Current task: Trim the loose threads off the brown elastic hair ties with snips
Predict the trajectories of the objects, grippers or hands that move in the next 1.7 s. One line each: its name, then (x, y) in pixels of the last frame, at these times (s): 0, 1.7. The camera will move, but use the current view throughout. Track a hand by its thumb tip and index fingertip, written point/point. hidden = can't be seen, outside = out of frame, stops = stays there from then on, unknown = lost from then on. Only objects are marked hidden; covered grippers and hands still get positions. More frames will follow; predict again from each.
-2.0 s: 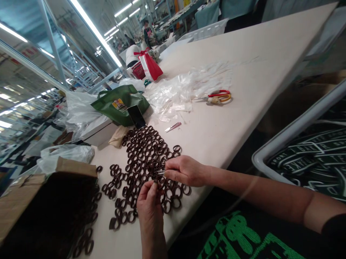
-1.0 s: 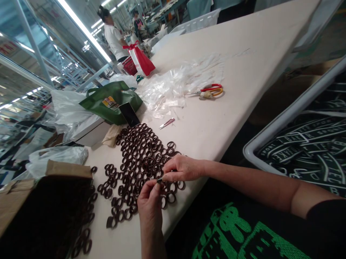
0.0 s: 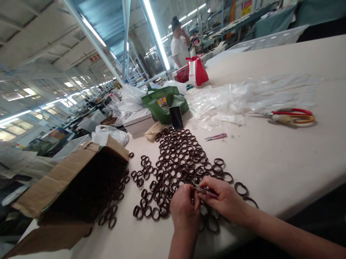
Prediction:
pink-handled metal thread snips: (206, 191) (264, 168)
left hand: (194, 192)/(196, 194) (145, 176)/(145, 175)
right hand: (201, 193)/(201, 195) (254, 170)/(252, 166)

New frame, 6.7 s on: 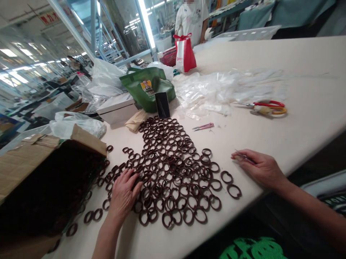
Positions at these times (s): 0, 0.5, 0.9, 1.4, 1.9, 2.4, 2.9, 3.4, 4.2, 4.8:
pink-handled metal thread snips: (244, 157) (242, 157) (243, 157) (243, 197) (249, 198) (247, 210) (232, 215) (230, 206) (224, 198) (225, 202)
brown elastic hair tie: (234, 191) (234, 191) (234, 191) (234, 191) (234, 191) (228, 208) (219, 225) (217, 221) (215, 210) (194, 214)
left hand: (141, 182)/(140, 175) (177, 173)/(177, 160) (156, 180)/(156, 168) (179, 207)/(181, 190) (197, 226)/(196, 218) (223, 230)/(210, 208) (219, 231)/(212, 220) (215, 225)/(214, 227) (218, 213)/(209, 211) (202, 219)/(195, 217)
right hand: (239, 159)/(234, 155) (239, 159)/(233, 157) (238, 159)/(233, 158) (242, 193)/(235, 191) (247, 195)/(238, 191) (243, 218)/(238, 214) (231, 231)/(224, 223) (228, 225)/(220, 217) (220, 203)/(219, 201) (227, 208)/(221, 211)

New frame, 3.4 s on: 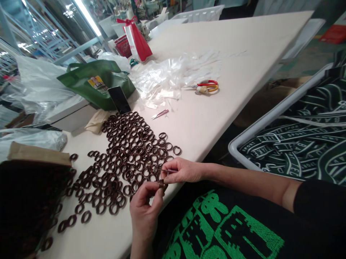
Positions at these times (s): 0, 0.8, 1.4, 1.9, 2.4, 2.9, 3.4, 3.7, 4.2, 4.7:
pink-handled metal thread snips: (169, 171) (162, 167) (161, 170) (165, 179) (165, 181) (166, 182) (168, 183) (168, 182) (177, 184) (182, 183)
brown elastic hair tie: (162, 185) (159, 178) (146, 186) (153, 188) (156, 188) (157, 190) (158, 191) (160, 190) (169, 190) (179, 190)
left hand: (160, 188)/(160, 190) (159, 179)/(157, 180) (149, 187)/(147, 188) (152, 189)/(152, 187) (156, 189)/(157, 186) (158, 190)/(160, 189) (159, 191)/(161, 190) (160, 190)/(162, 189) (171, 191)/(171, 199) (186, 190)/(182, 193)
right hand: (163, 184)/(164, 182) (160, 171)/(159, 170) (158, 173)/(162, 177) (162, 186)/(167, 185) (162, 186)/(167, 185) (164, 188)/(173, 183) (166, 190)/(175, 185) (167, 188)/(174, 185) (175, 189)/(169, 186) (185, 182)/(181, 184)

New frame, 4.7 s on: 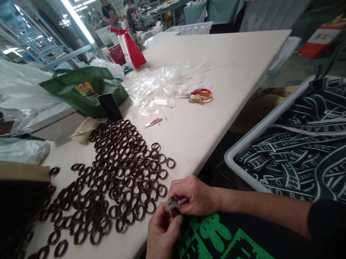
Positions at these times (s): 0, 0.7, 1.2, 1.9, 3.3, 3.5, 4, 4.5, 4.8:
pink-handled metal thread snips: (176, 204) (175, 193) (175, 160) (172, 165) stops
brown elastic hair tie: (172, 212) (168, 204) (168, 162) hidden hidden hidden hidden hidden hidden
left hand: (180, 212)/(176, 215) (156, 213)/(160, 217) (134, 197)/(134, 190) (148, 189)/(149, 183) (95, 243)/(93, 235) (85, 243)/(80, 233) (85, 228)/(92, 214) (80, 241)/(83, 241) (104, 239)/(101, 245)
right hand: (179, 203)/(174, 205) (173, 204)/(172, 205) (174, 163)/(167, 161) (170, 167)/(168, 167) (172, 163)/(169, 163) stops

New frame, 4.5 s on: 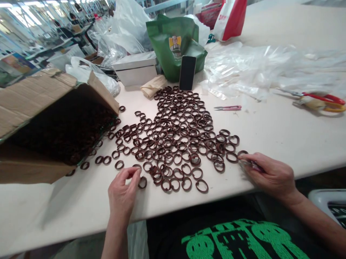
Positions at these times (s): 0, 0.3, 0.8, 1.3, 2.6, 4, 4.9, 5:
pink-handled metal thread snips: (252, 164) (252, 164) (238, 166) (207, 172) (222, 185) (214, 185) (221, 183) (218, 186)
brown elastic hair tie: (142, 183) (147, 185) (156, 178) (195, 177) (209, 189) (198, 188) (202, 186) (204, 189)
left hand: (141, 171)/(140, 172) (155, 182)/(150, 184) (159, 174)/(160, 172) (201, 182)/(190, 176) (213, 196)/(217, 193) (205, 193)/(195, 185) (209, 196)/(200, 186) (211, 197)/(206, 188)
right hand: (245, 161)/(241, 159) (245, 161)/(240, 158) (227, 166)/(222, 162) (203, 176)/(201, 175) (220, 198)/(206, 182) (216, 193)/(219, 192) (222, 189)/(226, 189) (220, 192)/(226, 192)

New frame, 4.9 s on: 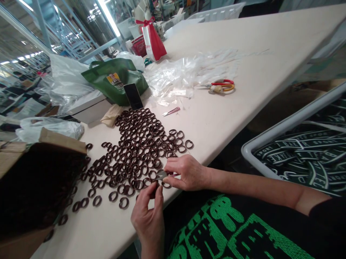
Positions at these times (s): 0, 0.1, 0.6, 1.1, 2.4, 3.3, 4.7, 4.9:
pink-handled metal thread snips: (165, 174) (164, 177) (165, 178) (166, 179) (171, 186) (168, 154) (163, 173) (166, 178)
brown elastic hair tie: (159, 183) (160, 184) (160, 184) (160, 184) (166, 193) hidden hidden hidden
brown elastic hair tie: hidden hidden hidden hidden hidden (134, 183) (159, 182) (161, 185)
left hand: (161, 189)/(157, 184) (162, 189)/(159, 183) (163, 189)/(161, 183) (162, 189)/(160, 184) (164, 196)/(171, 195) (135, 187)/(137, 185) (159, 185)/(156, 178) (160, 186)/(162, 183)
right hand: (164, 179)/(172, 177) (164, 182)/(172, 179) (163, 182)/(173, 179) (164, 180)/(173, 178) (172, 198)/(173, 194) (166, 156)/(164, 155) (164, 179)/(162, 178) (167, 181)/(164, 182)

